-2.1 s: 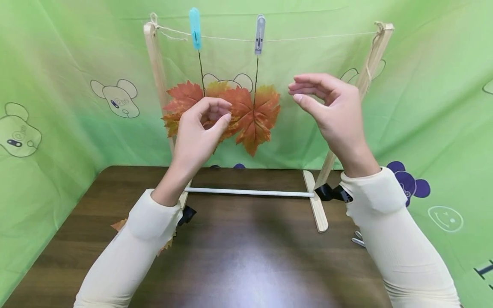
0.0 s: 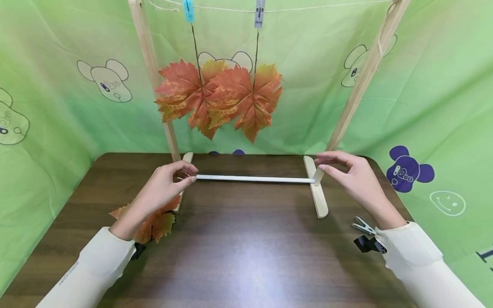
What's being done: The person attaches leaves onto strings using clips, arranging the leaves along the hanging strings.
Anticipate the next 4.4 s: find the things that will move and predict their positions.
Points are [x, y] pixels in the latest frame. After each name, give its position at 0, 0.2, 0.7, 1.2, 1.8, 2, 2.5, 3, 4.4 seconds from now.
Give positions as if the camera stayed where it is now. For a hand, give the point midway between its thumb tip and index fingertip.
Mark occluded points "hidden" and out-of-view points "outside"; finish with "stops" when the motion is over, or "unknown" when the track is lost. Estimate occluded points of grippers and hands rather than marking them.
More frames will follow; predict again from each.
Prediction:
left hand: [209, 176] [209, 181] [209, 194] [208, 202] [210, 209] [209, 211] [208, 211] [206, 214] [203, 213]
right hand: [330, 161] [334, 166] [341, 175] [348, 185] [358, 203] [360, 206] [366, 212] [366, 218] [369, 222]

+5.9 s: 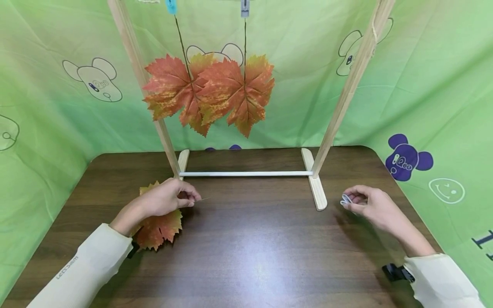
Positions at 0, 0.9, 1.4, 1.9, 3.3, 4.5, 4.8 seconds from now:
orange artificial maple leaf: [157, 224] [174, 222] [191, 216] [208, 207] [251, 183] [287, 155] [292, 148]
gray plastic clothespin: [347, 200] [331, 188] [323, 178] [317, 166] [316, 126] [319, 81] [317, 68]
left hand: [209, 203] [225, 195] [240, 185] [254, 173] [291, 136] [316, 99] [320, 87]
right hand: [357, 202] [342, 190] [335, 180] [329, 166] [328, 123] [330, 77] [331, 63]

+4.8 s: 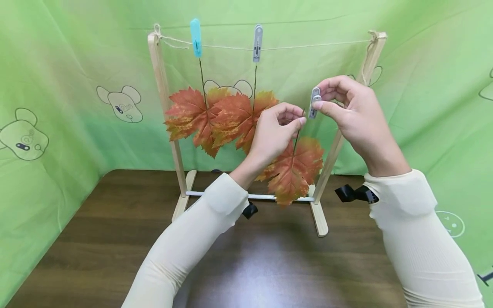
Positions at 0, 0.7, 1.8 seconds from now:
orange artificial maple leaf: [293, 169] [302, 154] [309, 136]
gray plastic clothespin: [314, 103] [318, 83] [322, 44]
left hand: [318, 118] [325, 100] [330, 81]
right hand: [326, 99] [332, 77] [338, 34]

